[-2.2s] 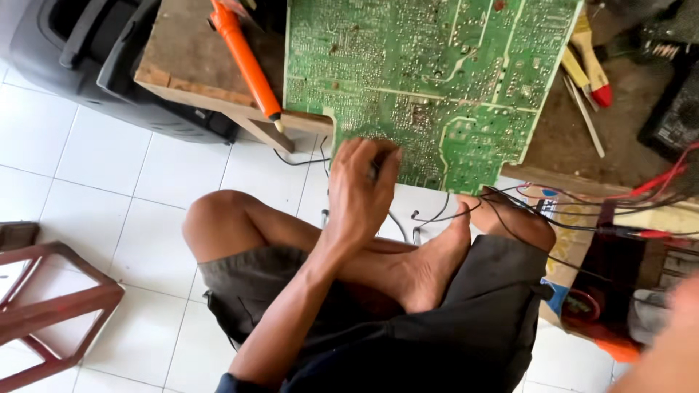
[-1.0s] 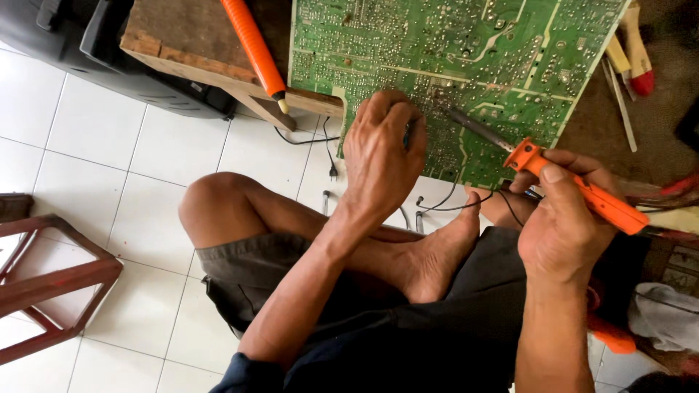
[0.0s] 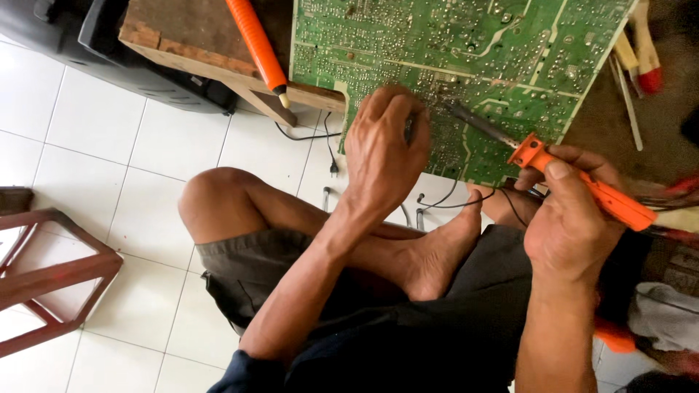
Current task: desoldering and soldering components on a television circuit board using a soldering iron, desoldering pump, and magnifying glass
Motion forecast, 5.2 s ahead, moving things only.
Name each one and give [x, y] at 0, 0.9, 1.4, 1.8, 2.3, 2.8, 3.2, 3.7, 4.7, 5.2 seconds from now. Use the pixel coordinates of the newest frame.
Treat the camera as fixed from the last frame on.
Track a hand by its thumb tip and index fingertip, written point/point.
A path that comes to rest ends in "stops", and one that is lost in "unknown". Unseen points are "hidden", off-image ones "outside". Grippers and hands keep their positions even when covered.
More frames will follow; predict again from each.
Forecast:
orange soldering iron: [555, 170] [563, 173] [560, 173] [556, 174] [557, 176] [503, 206] [494, 201] [489, 200] [470, 198] [469, 201]
blue and yellow solder wire spool: [410, 129] [415, 127] [419, 124] [417, 126] [415, 128] [379, 163] stops
left hand: [423, 114]/[419, 116] [427, 111]/[423, 115] [428, 113]/[426, 113] [431, 110]/[425, 113] [421, 119]/[418, 117] [401, 146]/[399, 144] stops
right hand: [558, 168]/[554, 156] [565, 173]/[560, 158] [560, 174]/[558, 158] [556, 175]/[554, 159] [559, 185]/[564, 166] [486, 214]/[503, 199] [482, 208]/[498, 196] [481, 208]/[499, 196] [461, 212]/[459, 196] [465, 216]/[471, 200]

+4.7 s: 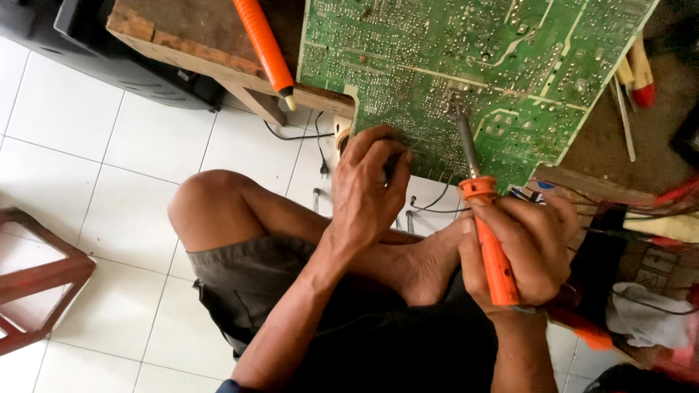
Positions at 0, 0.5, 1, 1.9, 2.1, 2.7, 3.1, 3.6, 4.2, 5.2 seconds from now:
orange soldering iron: [484, 207] [482, 210] [487, 211] [493, 208] [495, 208] [551, 202] [525, 210] [520, 203] [518, 203] [534, 205]
left hand: [408, 154]/[406, 150] [408, 152]/[405, 150] [407, 153]/[405, 150] [407, 152]/[404, 153] [407, 152]/[405, 153] [405, 153]/[403, 152] [406, 151]/[404, 146] [407, 151]/[406, 149] [407, 151]/[405, 149] [442, 122]/[438, 123]
right hand: [474, 221]/[473, 205] [478, 225]/[485, 210] [477, 217]/[482, 209] [480, 214]/[492, 200] [484, 209]/[497, 198] [524, 209]/[546, 196] [522, 220]/[541, 203] [515, 216]/[535, 199] [515, 216]/[534, 198] [530, 218]/[548, 200]

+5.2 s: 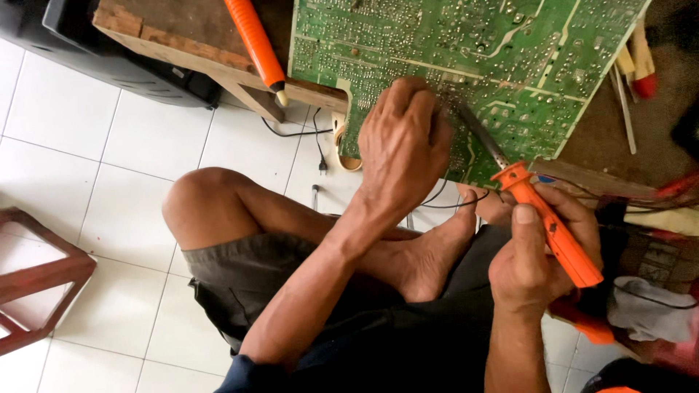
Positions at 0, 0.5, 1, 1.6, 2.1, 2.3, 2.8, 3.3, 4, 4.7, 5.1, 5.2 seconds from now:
orange soldering iron: [529, 196] [527, 195] [523, 195] [529, 193] [531, 194] [526, 193] [526, 191] [543, 195] [540, 199] [535, 195] stops
left hand: [436, 113]/[431, 114] [439, 110]/[432, 114] [438, 109]/[432, 114] [434, 114]/[430, 116] [427, 129]/[420, 131] [427, 128]/[421, 129] [425, 129]/[419, 131] [424, 130]/[418, 132] [427, 129]/[419, 130] [437, 119]/[428, 124] stops
right hand: [525, 210]/[543, 191] [524, 209]/[543, 190] [524, 207]/[539, 190] [528, 205]/[543, 190] [528, 208]/[546, 191] [525, 206]/[542, 189] [522, 204]/[541, 188] [553, 211]/[569, 194] [542, 217]/[560, 193] [534, 207]/[549, 191] stops

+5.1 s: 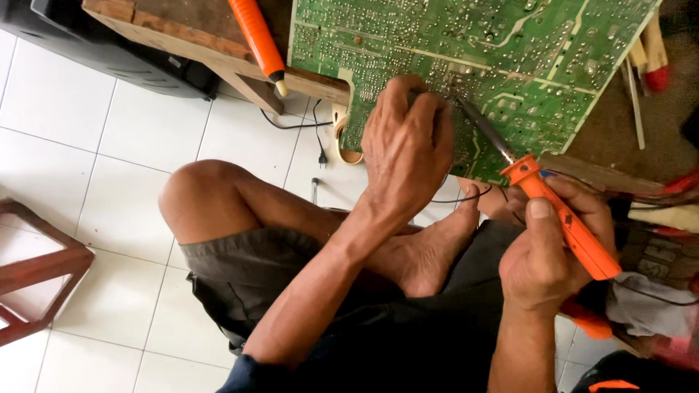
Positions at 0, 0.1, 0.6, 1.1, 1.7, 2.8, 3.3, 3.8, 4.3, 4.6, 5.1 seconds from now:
orange soldering iron: [538, 189] [540, 187] [539, 187] [544, 187] [539, 185] [587, 198] outside [582, 196] [547, 189] [544, 186] [555, 192]
blue and yellow solder wire spool: hidden hidden hidden [397, 147] [388, 158] hidden hidden outside outside stops
left hand: [446, 108]/[436, 114] [445, 107]/[435, 117] [446, 103]/[436, 113] [416, 131]/[409, 129] [407, 141]/[402, 138] [287, 122]/[288, 105] [206, 10]/outside outside [227, 68]/[163, 28] [250, 130]/[205, 102] [256, 145]/[214, 114]
right hand: [540, 205]/[553, 187] [542, 204]/[555, 187] [541, 204]/[554, 187] [549, 205]/[560, 187] [542, 203]/[554, 182] [604, 224]/[610, 202] outside [573, 206]/[580, 188] [547, 197]/[557, 181] [545, 197]/[552, 181] [575, 204]/[581, 185]

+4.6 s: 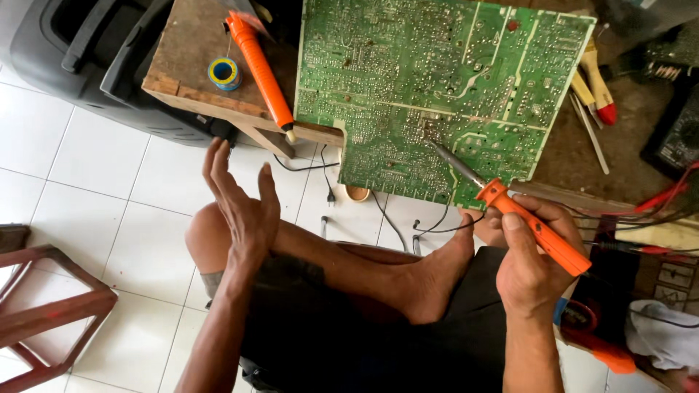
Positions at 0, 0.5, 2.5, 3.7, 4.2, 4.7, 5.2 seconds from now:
left hand: [263, 172]/[227, 151] [268, 184]/[234, 161] [472, 328]/[471, 261] [435, 344]/[442, 306] [431, 357]/[430, 311] [416, 334]/[409, 301] [399, 314]/[396, 290]
right hand: [513, 217]/[519, 203] [537, 221]/[542, 206] outside [512, 279]/[538, 257] [506, 278]/[533, 256] [506, 276]/[530, 254] [516, 284]/[545, 261]

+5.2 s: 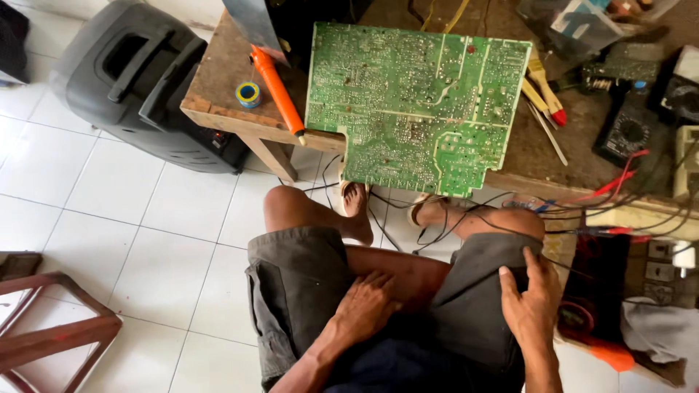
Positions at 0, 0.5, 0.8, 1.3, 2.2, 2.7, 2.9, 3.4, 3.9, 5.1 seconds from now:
left hand: [399, 304]/[396, 282] [407, 302]/[407, 276] [407, 305]/[406, 277] [407, 302]/[408, 275] [407, 304]/[409, 276] [404, 301]/[407, 277] [405, 301]/[407, 274] [406, 302]/[408, 275] stops
right hand: [504, 269]/[527, 246] [508, 280]/[535, 256] [496, 280]/[519, 253] [489, 279]/[509, 252] [517, 292]/[548, 272] [511, 286]/[540, 265] [510, 286]/[537, 266] [514, 290]/[543, 269] [516, 288]/[542, 267] [541, 311]/[580, 297]

